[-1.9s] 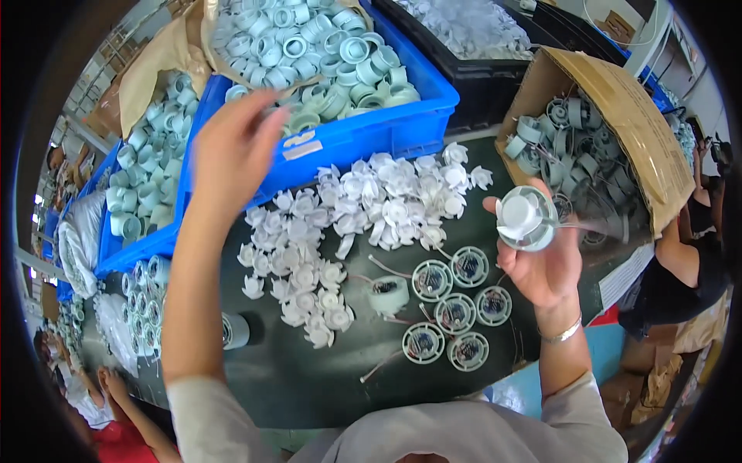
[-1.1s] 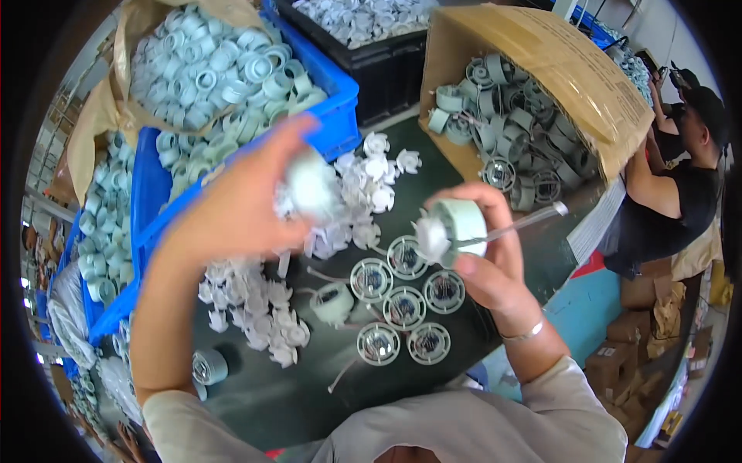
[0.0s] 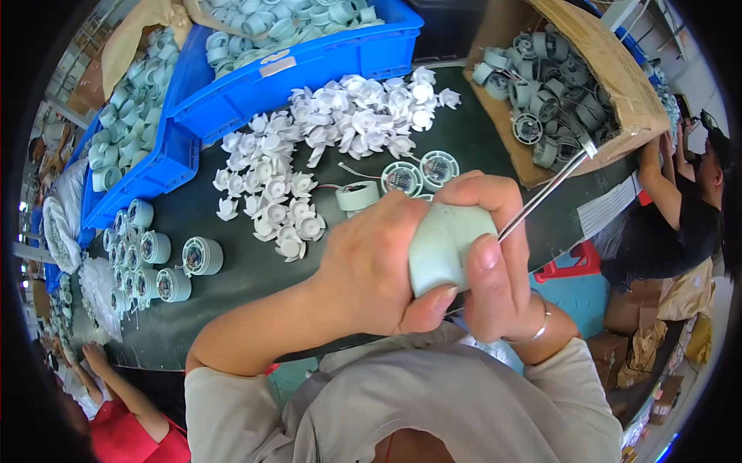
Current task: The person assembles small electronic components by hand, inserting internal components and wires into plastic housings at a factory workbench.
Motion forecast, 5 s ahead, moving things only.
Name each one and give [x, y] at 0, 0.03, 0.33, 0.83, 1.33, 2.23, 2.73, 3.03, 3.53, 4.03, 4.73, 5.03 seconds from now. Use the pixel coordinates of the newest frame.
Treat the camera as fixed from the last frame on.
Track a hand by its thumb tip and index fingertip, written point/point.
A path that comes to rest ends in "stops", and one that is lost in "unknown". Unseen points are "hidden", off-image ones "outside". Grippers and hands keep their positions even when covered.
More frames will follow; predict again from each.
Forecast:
wired fan motor with white impeller: [468, 240] [452, 237] [516, 185] [512, 160] [390, 171] [363, 262] [204, 276] [187, 254] stops
mint inner housing ring: [431, 252] [412, 250] [492, 190] [483, 157] [365, 176] hidden hidden hidden hidden hidden hidden hidden
mint outer shell with bracket: hidden hidden hidden hidden [324, 198] [347, 262] [204, 278] [196, 255] stops
wired fan motor with white impeller: [438, 169] [438, 169] [438, 169] [438, 169] [438, 169] [438, 169] [434, 176] [488, 122] [484, 115] [432, 174] [439, 266] [444, 281]
mint inner housing ring: hidden hidden hidden hidden hidden hidden hidden hidden [284, 25] [388, 182] [401, 278] [404, 289]
left hand: [441, 285]/[412, 206] [440, 284]/[409, 203] [209, 111]/[208, 102] [166, 138]/[156, 123] [341, 251]/[308, 145] [393, 309]/[329, 207] [183, 272]/[186, 266] [157, 203]/[146, 199] [287, 36]/[286, 16] [392, 219]/[391, 145] [405, 304]/[399, 282] [403, 315]/[409, 289]
right hand: [461, 243]/[436, 195] [459, 240]/[432, 193] [541, 169]/[505, 155] [518, 132]/[500, 131] [411, 137]/[361, 141] [404, 284]/[358, 197] [434, 197]/[426, 158] [510, 115]/[497, 92] [520, 94]/[484, 83] [430, 194]/[436, 127] [447, 281]/[423, 221] [453, 296]/[430, 240]

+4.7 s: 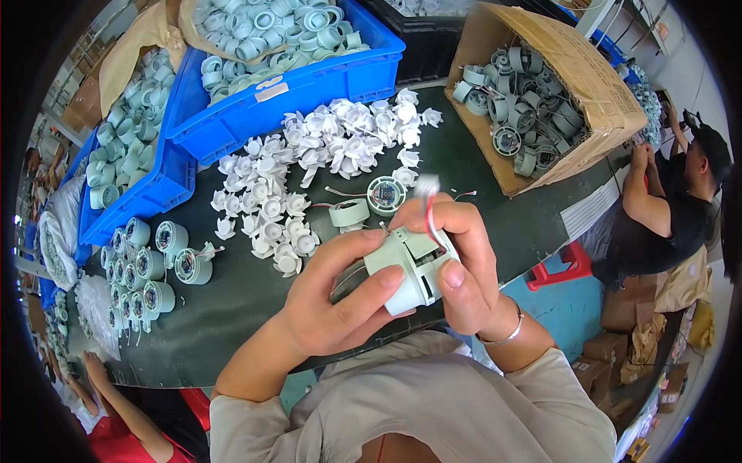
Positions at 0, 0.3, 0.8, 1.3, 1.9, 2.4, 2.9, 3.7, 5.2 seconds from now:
wired fan motor with white impeller: [431, 262] [435, 274] [417, 216] [453, 133] [346, 169] [435, 153] [469, 174] [390, 254] hidden
mint inner housing ring: [397, 275] [400, 286] [416, 228] [473, 160] [317, 179] [421, 154] [455, 182] hidden hidden
mint outer shell with bracket: hidden hidden hidden hidden [324, 163] [362, 229] [347, 216] [373, 257] hidden
wired fan motor with white impeller: [457, 221] [457, 221] [457, 221] [457, 221] [457, 221] [457, 221] [457, 221] [457, 221] [498, 154]
left hand: [401, 303]/[395, 276] [400, 313]/[405, 283] [349, 259]/[339, 199] [143, 181]/[156, 156] [302, 202]/[308, 135] [363, 243]/[356, 198] [354, 230]/[343, 199] [333, 217]/[388, 224] [289, 83]/[308, 58]
right hand: [439, 273]/[414, 221] [445, 286]/[421, 237] [446, 191]/[424, 187] [505, 130]/[488, 132] [332, 210]/[347, 129] [467, 130]/[442, 125] [499, 162]/[478, 149] [387, 308]/[362, 225] [526, 154]/[498, 139]

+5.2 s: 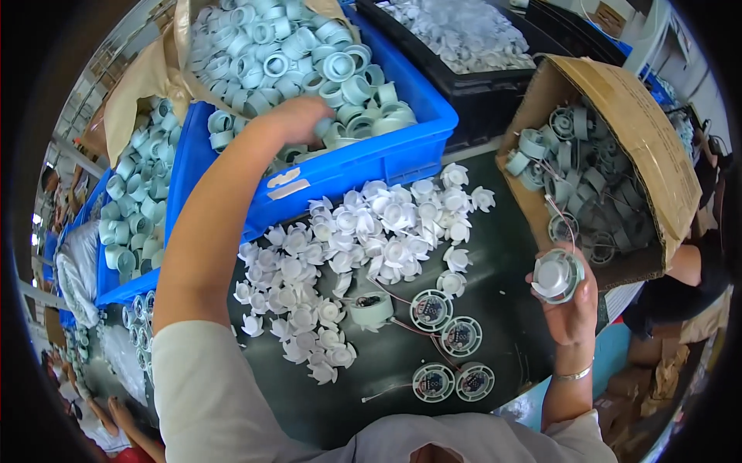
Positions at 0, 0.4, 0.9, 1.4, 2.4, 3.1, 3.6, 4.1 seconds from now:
wired fan motor with white impeller: [556, 275] [465, 322] [481, 385] [486, 400] [469, 366] [467, 297] [417, 316] [473, 348]
mint inner housing ring: [323, 125] [383, 264] [444, 393] [447, 414] [462, 363] [471, 312] [430, 368] [466, 391]
mint outer shell with bracket: hidden hidden hidden hidden hidden hidden [390, 391] [441, 398]
left hand: [314, 146]/[334, 113] [338, 266]/[357, 240] [434, 411]/[434, 357] [467, 430]/[451, 400] [469, 394]/[438, 338] unknown
right hand: [588, 286]/[556, 242] [499, 354]/[470, 273] [455, 421]/[485, 372] [492, 443]/[485, 384] [480, 359]/[461, 332] [485, 300]/[477, 281] [425, 389]/[446, 324] [507, 406]/[477, 346]

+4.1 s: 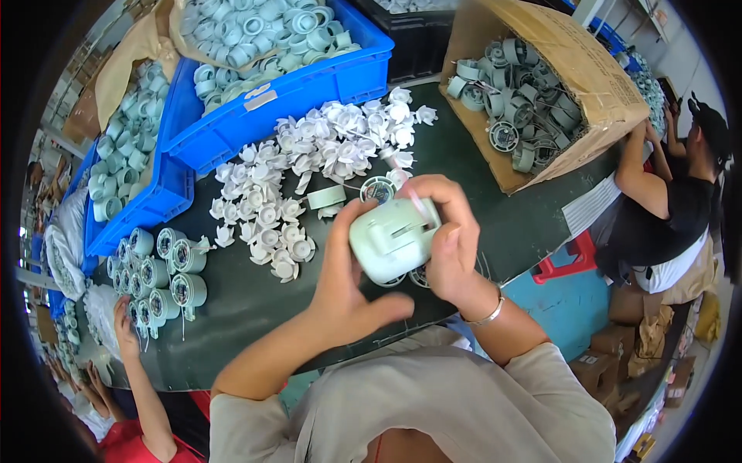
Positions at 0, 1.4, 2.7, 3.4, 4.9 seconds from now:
wired fan motor with white impeller: [422, 226] [186, 276] stops
mint outer shell with bracket: [385, 242] [194, 276] stops
wired fan motor with white impeller: hidden [439, 120] [392, 243] [396, 274] [354, 191]
mint inner housing ring: hidden hidden [358, 271] [364, 296] [337, 197]
left hand: [410, 294]/[360, 202] [207, 100]/[200, 92] [398, 297]/[343, 230] [402, 324]/[371, 261] [322, 183]/[339, 165]
right hand: [448, 231]/[413, 189] [496, 135]/[471, 123] [395, 253]/[375, 206] [386, 278]/[371, 244] [349, 190]/[338, 159]

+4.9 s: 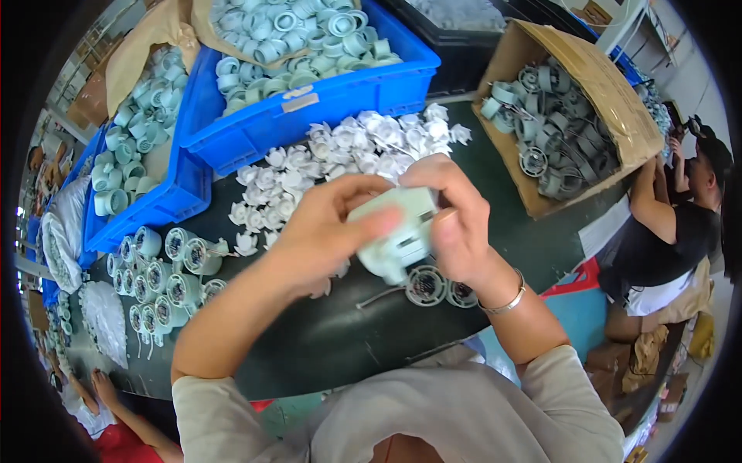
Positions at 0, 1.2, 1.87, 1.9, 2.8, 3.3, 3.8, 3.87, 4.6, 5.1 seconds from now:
wired fan motor with white impeller: [420, 216] [382, 330] [222, 288] stops
mint outer shell with bracket: [385, 237] [372, 333] [232, 289] stops
wired fan motor with white impeller: [463, 292] [463, 292] [522, 206] [522, 200] [456, 195] [478, 265] [493, 292] [504, 287] [495, 303] [497, 315]
mint inner housing ring: hidden hidden hidden hidden [396, 171] [387, 259] [419, 261] [421, 277] [443, 311] [447, 317]
left hand: [398, 209]/[397, 185] [390, 321]/[396, 287] [209, 171]/[201, 164] [225, 119]/[223, 113] [410, 162]/[394, 127] [376, 255]/[366, 206] [417, 300]/[403, 246] [429, 319]/[411, 272] [444, 321]/[454, 318] [443, 333]/[457, 315]
right hand: [428, 220]/[409, 183] [391, 397]/[360, 287] [520, 229]/[521, 183] [532, 219]/[526, 175] [438, 218]/[465, 160] [480, 289]/[476, 209] [472, 317]/[490, 242] [498, 313]/[486, 235] [514, 309]/[468, 254] [496, 322]/[479, 278]

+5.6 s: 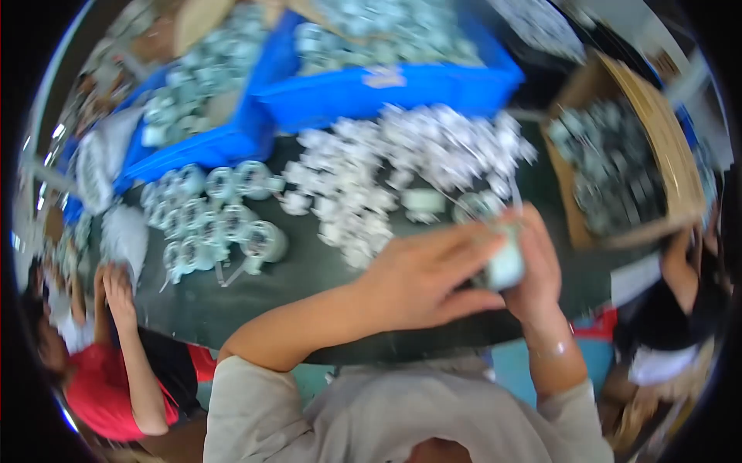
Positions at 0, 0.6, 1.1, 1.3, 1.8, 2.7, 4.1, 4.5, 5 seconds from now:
wired fan motor with white impeller: [508, 257] [541, 178] [534, 175] [466, 221] [507, 289] [418, 334] [282, 264] stops
mint inner housing ring: [495, 263] [550, 208] [523, 199] [447, 223] hidden hidden hidden hidden hidden
mint outer shell with bracket: hidden hidden [295, 133] [415, 223] [488, 283] [407, 330] [291, 266] stops
wired fan motor with white impeller: [465, 287] [465, 287] [465, 287] [465, 287] [465, 287] [465, 287] [531, 200] [521, 205] [522, 292]
mint inner housing ring: hidden hidden hidden hidden hidden hidden [388, 39] [479, 208] [480, 276]
left hand: [488, 302]/[500, 241] [255, 88]/[245, 91] [282, 143]/[301, 86] [407, 167]/[445, 183] [461, 222]/[497, 260] [423, 303]/[435, 291] [396, 51]/[385, 47] [480, 210]/[482, 179] [495, 289]/[480, 241]
right hand: [525, 230]/[498, 219] [579, 187]/[563, 182] [571, 194]/[545, 161] [453, 230]/[457, 187] [523, 307]/[505, 242] [407, 363]/[427, 289] [559, 195]/[534, 186] [515, 221]/[515, 175] [513, 316]/[515, 253]

